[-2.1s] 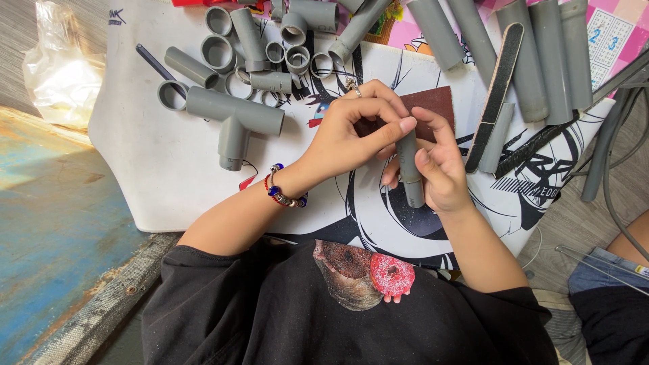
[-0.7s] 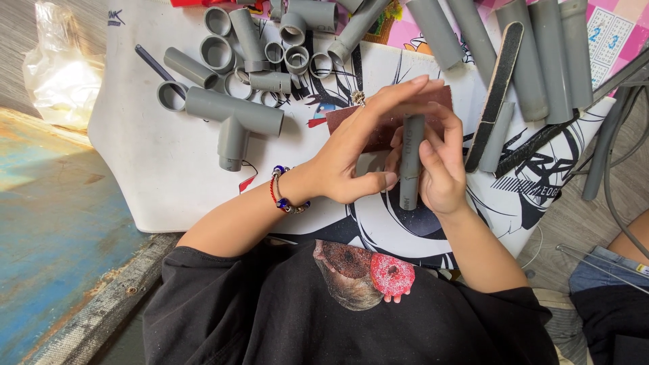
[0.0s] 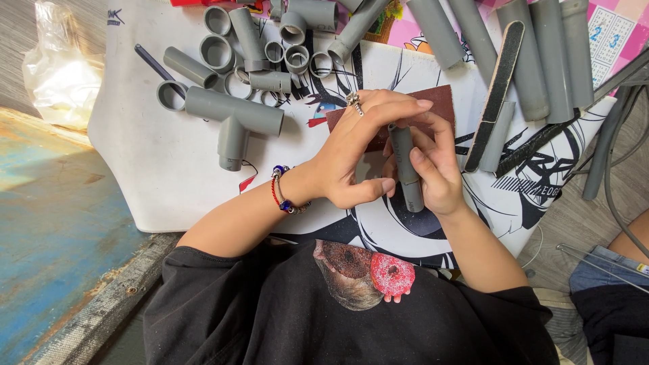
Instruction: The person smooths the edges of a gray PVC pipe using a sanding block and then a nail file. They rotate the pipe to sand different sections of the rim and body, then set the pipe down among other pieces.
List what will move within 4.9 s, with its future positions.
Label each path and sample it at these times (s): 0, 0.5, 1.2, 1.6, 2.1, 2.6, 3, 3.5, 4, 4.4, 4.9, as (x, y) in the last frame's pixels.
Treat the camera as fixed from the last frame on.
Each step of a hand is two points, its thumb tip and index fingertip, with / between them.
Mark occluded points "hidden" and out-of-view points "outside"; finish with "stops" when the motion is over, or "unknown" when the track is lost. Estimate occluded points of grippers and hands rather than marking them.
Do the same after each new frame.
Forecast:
gray PVC pipe with printed lettering: (407, 170) (407, 170) (423, 158) (427, 156) (421, 167) (417, 167) (416, 165) (412, 171) (418, 164) (414, 163) (412, 170)
left hand: (391, 188)/(423, 109) (393, 188)/(421, 108) (402, 189)/(434, 103) (407, 203)/(438, 108) (414, 212)/(454, 120) (402, 111)/(410, 78) (381, 127)/(410, 100) (411, 144)/(400, 149) (342, 70)/(361, 105) (405, 134)/(426, 116) (417, 141)/(415, 122)
right hand: (414, 151)/(415, 111) (416, 150)/(417, 110) (441, 138)/(461, 101) (447, 137)/(464, 99) (445, 143)/(467, 108) (439, 152)/(446, 115) (431, 152)/(438, 122) (422, 157)/(423, 128) (430, 147)/(432, 119) (427, 148)/(436, 116) (425, 153)/(432, 119)

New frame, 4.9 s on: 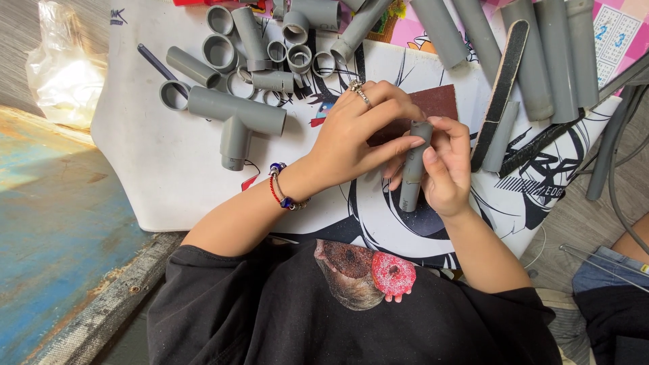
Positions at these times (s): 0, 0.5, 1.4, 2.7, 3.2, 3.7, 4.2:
left hand: (420, 141)/(418, 122) (416, 138)/(433, 122) (413, 149)/(415, 131) (416, 146)/(418, 113) (418, 145)/(416, 126) (420, 143)/(422, 122) (418, 141)/(414, 122)

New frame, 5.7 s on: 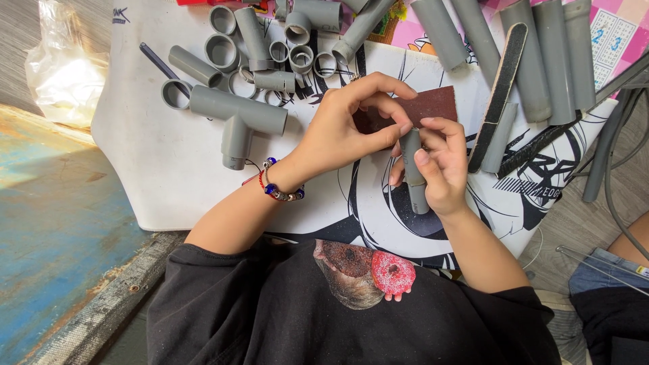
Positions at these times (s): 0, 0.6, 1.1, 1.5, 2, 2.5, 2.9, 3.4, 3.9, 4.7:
gray PVC pipe with printed lettering: (414, 173) (414, 171) (412, 173) (412, 173) (412, 174) (412, 174) (409, 170) (410, 163) (410, 163) (417, 187)
long black nail file: (497, 98) (497, 98) (497, 98) (497, 98) (497, 98) (497, 98) (497, 98) (497, 98) (497, 98) (555, 113)
left hand: (405, 134)/(412, 101) (407, 128)/(413, 99) (409, 134)/(410, 100) (409, 131)/(412, 100) (410, 137)/(413, 103) (407, 134)/(412, 104) (408, 123)/(414, 104) (396, 103)/(389, 112) (368, 112)/(415, 66) (414, 169)/(420, 163)
right hand: (422, 152)/(427, 121) (425, 152)/(429, 120) (421, 153)/(426, 122) (423, 154)/(427, 123) (421, 153)/(426, 122) (421, 153)/(426, 122) (418, 156)/(425, 125) (431, 148)/(433, 148) (503, 107)/(513, 104) (551, 124)/(529, 111)

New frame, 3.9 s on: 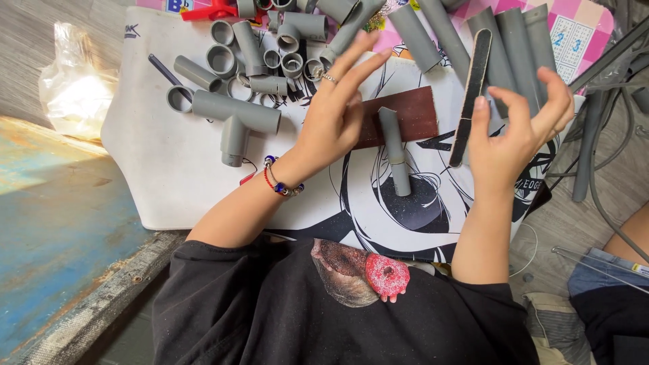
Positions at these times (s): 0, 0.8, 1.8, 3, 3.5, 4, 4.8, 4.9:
gray PVC pipe with printed lettering: (394, 152) (402, 173) (467, 87) (398, 102) (394, 98) (388, 92) (408, 96) (407, 95)
long black nail file: (469, 98) (527, 98) (531, 121) (440, 158) (440, 154) (447, 150) (455, 151) (467, 148)
left hand: (352, 103)/(388, 56) (398, 155)/(402, 149) (396, 107)/(387, 103) (411, 148)/(412, 90) (407, 145)/(401, 74) (406, 135)/(398, 78) (405, 142)/(416, 78) (404, 140)/(413, 78)
right hand: (477, 96)/(487, 92) (521, 108)/(502, 98) (509, 123)/(510, 111) (422, 140)/(435, 150) (449, 133)/(451, 143) (447, 132)/(457, 139) (440, 142)/(431, 145) (454, 135)/(448, 139)

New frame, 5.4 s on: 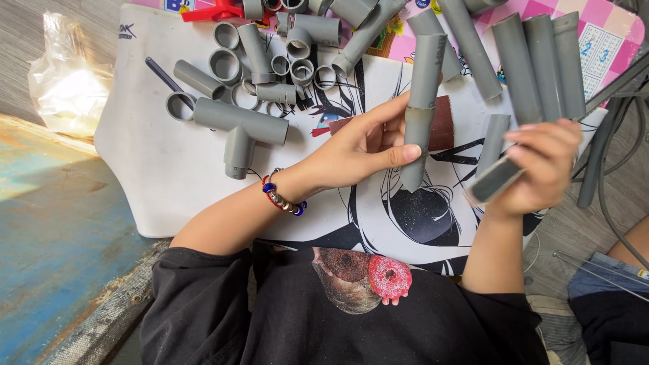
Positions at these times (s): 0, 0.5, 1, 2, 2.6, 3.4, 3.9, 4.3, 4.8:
gray PVC pipe with printed lettering: (421, 109) (428, 124) (421, 117) (423, 122) (423, 121) (415, 96) (426, 118) (421, 113) (422, 120)
long black nail file: (519, 162) (476, 172) (456, 172) (463, 174) (457, 173) (546, 161) (453, 167) (473, 165) (462, 170)
left hand: (414, 157)/(430, 91) (415, 168)/(436, 108) (418, 160)/(425, 92) (423, 165)/(428, 98) (423, 164)/(428, 97) (409, 145)/(421, 77) (416, 165)/(430, 97) (415, 160)/(427, 94) (417, 165)/(424, 96)
right hand: (502, 154)/(504, 152) (435, 174)/(457, 162) (410, 173)/(433, 168) (419, 176)/(438, 167) (409, 184)/(429, 165) (531, 149)/(543, 156) (418, 189)/(452, 161) (447, 166)/(447, 165) (429, 175)/(430, 175)

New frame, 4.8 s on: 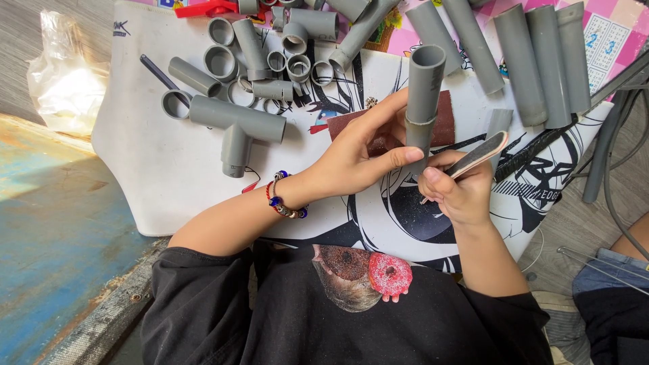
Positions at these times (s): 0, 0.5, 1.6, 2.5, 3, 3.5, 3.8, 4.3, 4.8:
gray PVC pipe with printed lettering: (421, 117) (418, 109) (414, 104) (419, 104) (421, 107) (418, 104) (415, 102) (420, 107) (426, 109)
long black nail file: (462, 167) (469, 169) (466, 176) (468, 181) (469, 181) (461, 182) (460, 178) (453, 181) (458, 170)
left hand: (416, 162)/(423, 92) (416, 157)/(421, 87) (415, 147)/(417, 80) (416, 147)/(416, 81) (417, 152)/(417, 84) (415, 150)/(415, 81) (413, 149)/(411, 79) (418, 151)/(419, 83) (419, 156)/(427, 86)
right hand: (428, 173)/(430, 173) (436, 176)/(436, 180) (431, 174)/(439, 157) (433, 169)/(434, 165) (433, 168)/(435, 167) (424, 178)/(434, 162) (416, 192)/(434, 156) (407, 176)/(432, 156) (434, 160)/(436, 165)

